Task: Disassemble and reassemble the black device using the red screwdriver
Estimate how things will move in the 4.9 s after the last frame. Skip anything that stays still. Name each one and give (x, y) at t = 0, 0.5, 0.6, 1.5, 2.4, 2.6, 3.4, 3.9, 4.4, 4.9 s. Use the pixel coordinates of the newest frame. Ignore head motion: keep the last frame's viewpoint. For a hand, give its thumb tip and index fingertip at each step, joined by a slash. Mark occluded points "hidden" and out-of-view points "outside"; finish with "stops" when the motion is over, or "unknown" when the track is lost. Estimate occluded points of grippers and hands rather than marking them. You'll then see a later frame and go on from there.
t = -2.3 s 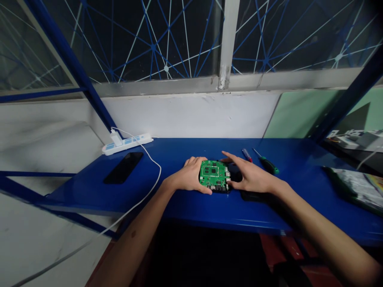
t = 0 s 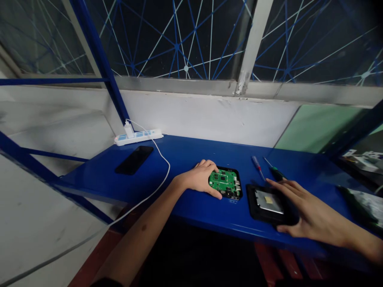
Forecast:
black device base with green circuit board: (226, 183) (225, 183) (226, 184) (227, 191) stops
black device cover with white label: (269, 203) (243, 157) (239, 156) (231, 170) (233, 167) (233, 167) (229, 163) (238, 167) (236, 165) (232, 169)
left hand: (221, 200)/(219, 175) (225, 196)/(220, 166) (226, 191)/(218, 156) (225, 191)/(225, 151) (223, 185)/(225, 152) (223, 184)/(226, 151) (229, 183)/(217, 143) (232, 189)/(220, 144) (227, 184)/(221, 145) (226, 185)/(226, 151)
right hand: (279, 224)/(269, 180) (245, 178)/(252, 139) (239, 174)/(247, 139) (229, 189)/(233, 154) (231, 186)/(239, 149) (230, 185)/(237, 150) (228, 193)/(240, 146) (228, 192)/(237, 146) (231, 184)/(241, 145) (229, 187)/(237, 149)

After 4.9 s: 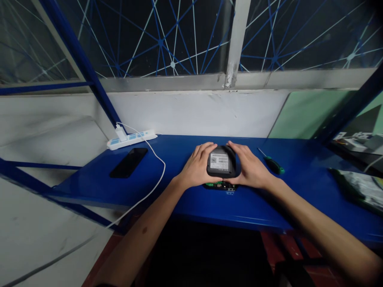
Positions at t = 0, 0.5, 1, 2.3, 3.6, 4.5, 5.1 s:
black device cover with white label: (220, 162) (220, 161) (221, 167) (221, 173) (220, 174) (222, 177) (222, 177)
red screwdriver with clear handle: hidden hidden hidden (243, 155) (243, 155) (244, 154) (237, 149)
left hand: (221, 179)/(218, 145) (221, 178)/(218, 146) (223, 186)/(217, 151) (224, 190)/(221, 162) (222, 183)/(218, 162) (219, 179)/(219, 166) (211, 164)/(212, 160)
right hand: (224, 180)/(228, 142) (224, 180)/(230, 141) (226, 187)/(224, 146) (229, 191)/(222, 156) (225, 180)/(220, 156) (243, 152)/(243, 148) (240, 149)/(241, 145)

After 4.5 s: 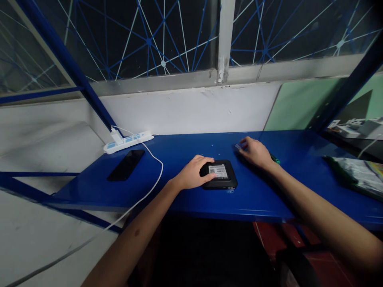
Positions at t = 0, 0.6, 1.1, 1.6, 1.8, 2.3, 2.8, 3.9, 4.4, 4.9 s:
red screwdriver with clear handle: (239, 148) (232, 144) (227, 147) (225, 147) (225, 147) (238, 141) (237, 147) (237, 147) (230, 146) (229, 147)
left hand: (216, 175)/(216, 162) (207, 161)/(208, 156) (220, 187)/(219, 164) (221, 191)/(219, 165) stops
right hand: (239, 147)/(239, 143) (235, 143)/(236, 140) (230, 147)/(232, 144) (229, 148)/(231, 145) (228, 148)/(230, 146) (245, 135)/(249, 129) (243, 135)/(244, 132) (243, 137)/(245, 132) (237, 140)/(239, 137) (234, 142)/(237, 139)

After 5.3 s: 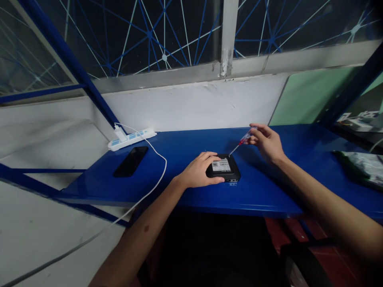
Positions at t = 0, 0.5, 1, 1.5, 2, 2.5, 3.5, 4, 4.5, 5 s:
red screwdriver with clear handle: (242, 143) (238, 150) (238, 150) (239, 151) (241, 151) (240, 152) (240, 151) (239, 152) (238, 154) (235, 142)
left hand: (224, 182)/(222, 161) (224, 181)/(222, 161) (225, 181)/(222, 161) (224, 182)/(222, 161) (224, 181)/(222, 161) (224, 181)/(222, 161) (224, 181)/(222, 161) (224, 181)/(222, 161) (224, 182)/(222, 161) (223, 182)/(214, 156)
right hand: (250, 129)/(250, 126) (240, 138)/(237, 134) (241, 137)/(238, 133) (243, 137)/(238, 134) (243, 137)/(239, 134) (242, 137)/(239, 134) (244, 136)/(241, 132) (241, 137)/(237, 134) (235, 142)/(235, 139) (244, 133)/(248, 133)

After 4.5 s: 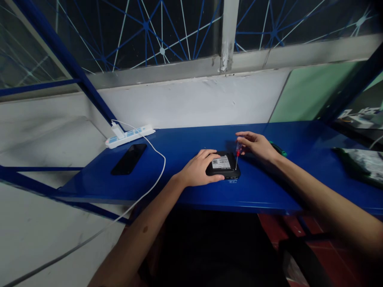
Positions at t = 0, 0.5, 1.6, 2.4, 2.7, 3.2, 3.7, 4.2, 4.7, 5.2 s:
red screwdriver with clear handle: (238, 151) (235, 139) (223, 142) (226, 151) (226, 152) (226, 154) (231, 149) (243, 141) stops
left hand: (224, 179)/(222, 158) (223, 179)/(214, 153) stops
right hand: (236, 139)/(235, 136) (245, 130)/(248, 129) (230, 137)/(235, 136) (233, 139)/(233, 137) (233, 140)/(232, 138) (231, 142)/(231, 139) (236, 135)/(239, 134) (249, 127)/(252, 122) (251, 126)/(246, 121) (250, 126)/(245, 122)

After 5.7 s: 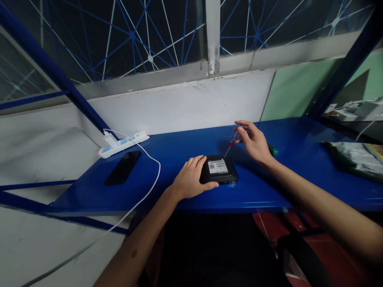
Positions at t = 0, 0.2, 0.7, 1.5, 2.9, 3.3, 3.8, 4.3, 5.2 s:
left hand: (219, 185)/(209, 157) (219, 184)/(208, 157) (219, 185)/(208, 158) (218, 186)/(208, 158) (218, 186)/(209, 158) (218, 186)/(209, 158) (218, 186)/(209, 158) (214, 178)/(204, 155) (214, 176)/(204, 155)
right hand: (237, 128)/(234, 123) (239, 128)/(234, 121) (237, 128)/(233, 124) (235, 131)/(236, 122) (237, 130)/(235, 123) (235, 131)/(235, 123) (236, 130)/(237, 120) (232, 135)/(231, 127) (233, 133)/(229, 127)

